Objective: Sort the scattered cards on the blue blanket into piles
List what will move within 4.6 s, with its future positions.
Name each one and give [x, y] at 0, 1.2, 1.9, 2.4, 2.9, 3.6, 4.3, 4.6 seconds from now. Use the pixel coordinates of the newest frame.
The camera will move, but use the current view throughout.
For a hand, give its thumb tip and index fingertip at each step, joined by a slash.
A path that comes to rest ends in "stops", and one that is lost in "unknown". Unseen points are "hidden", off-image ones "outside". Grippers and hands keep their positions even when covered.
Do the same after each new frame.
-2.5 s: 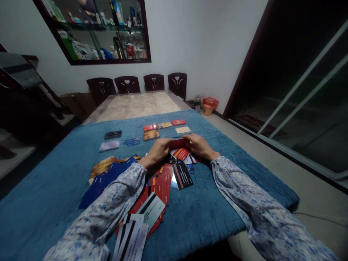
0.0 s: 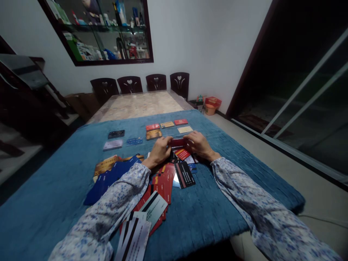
red cards with gold lettering: [178, 143] [179, 143] [178, 143] [173, 141] [159, 132] [152, 127] stops
left hand: [168, 146]/[173, 141] [171, 148]/[175, 139] [172, 149]/[175, 141] [166, 147]/[167, 141] [153, 138]/[154, 134] [148, 132]/[148, 130] stops
right hand: [186, 140]/[182, 140] [185, 147]/[181, 137] [185, 148]/[181, 139] [179, 146]/[176, 138] [167, 136]/[164, 133] [160, 129]/[157, 127] stops

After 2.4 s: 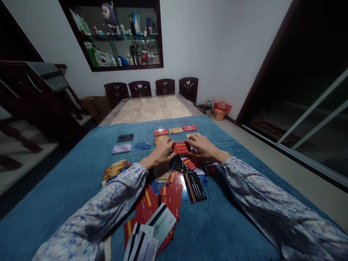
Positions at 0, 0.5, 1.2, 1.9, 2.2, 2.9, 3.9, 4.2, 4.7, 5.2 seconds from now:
red cards with gold lettering: [182, 148] [167, 137] [160, 132] stops
left hand: [175, 154]/[176, 147] [161, 144]/[162, 140] [156, 137]/[156, 134] [155, 137]/[157, 136] [155, 137]/[156, 136] [156, 137]/[157, 137] [157, 137]/[159, 135] [162, 145]/[161, 141] [158, 146]/[161, 143] [159, 146]/[162, 138]
right hand: [188, 153]/[185, 145] [175, 142]/[173, 138] [168, 134]/[165, 132] [167, 134]/[165, 133] [167, 133]/[165, 133] [168, 134]/[164, 132] [166, 135]/[163, 132] [165, 143]/[164, 137] [167, 145]/[163, 140] [169, 144]/[164, 137]

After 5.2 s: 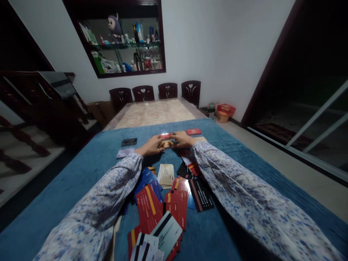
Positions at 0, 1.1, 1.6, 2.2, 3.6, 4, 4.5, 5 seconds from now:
red cards with gold lettering: [194, 168] [200, 166] [200, 166] [200, 161] [198, 151] [196, 152] [192, 154] [191, 153]
left hand: [163, 150]/[166, 142] [198, 171]/[192, 169] [196, 171]/[193, 171] [190, 161]/[191, 166] [187, 153]/[192, 151] [190, 153]/[192, 153] [182, 155]/[187, 150] [181, 156]/[186, 149]
right hand: [173, 148]/[167, 140] [201, 159]/[198, 159] [201, 164]/[198, 162] [204, 160]/[199, 159] [201, 148]/[197, 145] [193, 151]/[190, 149] [200, 153]/[194, 148] [199, 157]/[192, 147]

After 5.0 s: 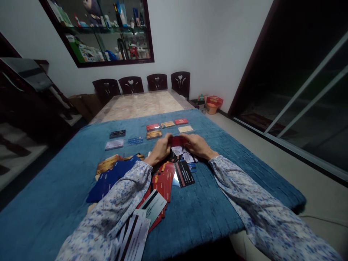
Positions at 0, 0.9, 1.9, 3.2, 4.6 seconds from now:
red cards with gold lettering: [177, 141] [178, 142] [169, 138] [152, 125] [151, 126]
left hand: [168, 145]/[173, 138] [172, 148]/[174, 137] [163, 145]/[165, 140] [148, 132]/[150, 129] [147, 133]/[149, 133]
right hand: [185, 144]/[179, 136] [183, 146]/[179, 135] [176, 142]/[174, 137] [161, 129]/[159, 127] [161, 130]/[156, 128]

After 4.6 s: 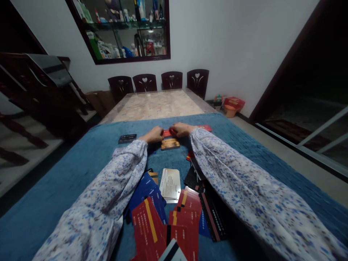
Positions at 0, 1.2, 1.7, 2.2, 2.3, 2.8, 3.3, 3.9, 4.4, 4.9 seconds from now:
left hand: [161, 138]/[163, 137] [162, 134]/[165, 129] [172, 140]/[174, 135] [190, 156]/[193, 153] [194, 160]/[198, 157] [190, 170]/[199, 170] [197, 169]/[193, 167] [195, 167]/[193, 167] stops
right hand: [177, 136]/[170, 133] [178, 131]/[174, 129] [192, 135]/[191, 137] [208, 147]/[203, 149] [210, 150]/[203, 150] [209, 157]/[200, 157] [205, 163]/[201, 158] [205, 165]/[200, 159] [205, 165]/[201, 160] [206, 162]/[201, 159]

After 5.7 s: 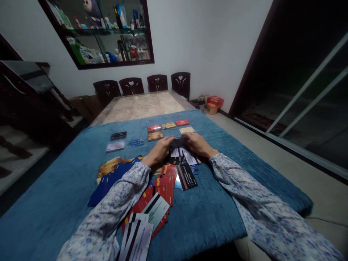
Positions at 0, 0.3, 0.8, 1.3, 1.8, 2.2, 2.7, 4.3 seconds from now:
pale lavender cards: [178, 143] [177, 142] [177, 141] [177, 141] [176, 142] [171, 144] [155, 147] [118, 147]
left hand: [167, 147]/[176, 139] [168, 146]/[175, 138] [169, 147]/[174, 139] [170, 148]/[173, 138] [170, 148]/[173, 140] [165, 150]/[167, 143] [147, 155]/[151, 148] [112, 154]/[116, 148]
right hand: [185, 142]/[180, 137] [185, 142]/[181, 137] [186, 144]/[179, 137] [184, 146]/[179, 135] [183, 146]/[178, 136] [177, 149]/[173, 140] [163, 153]/[160, 145] [126, 151]/[126, 146]

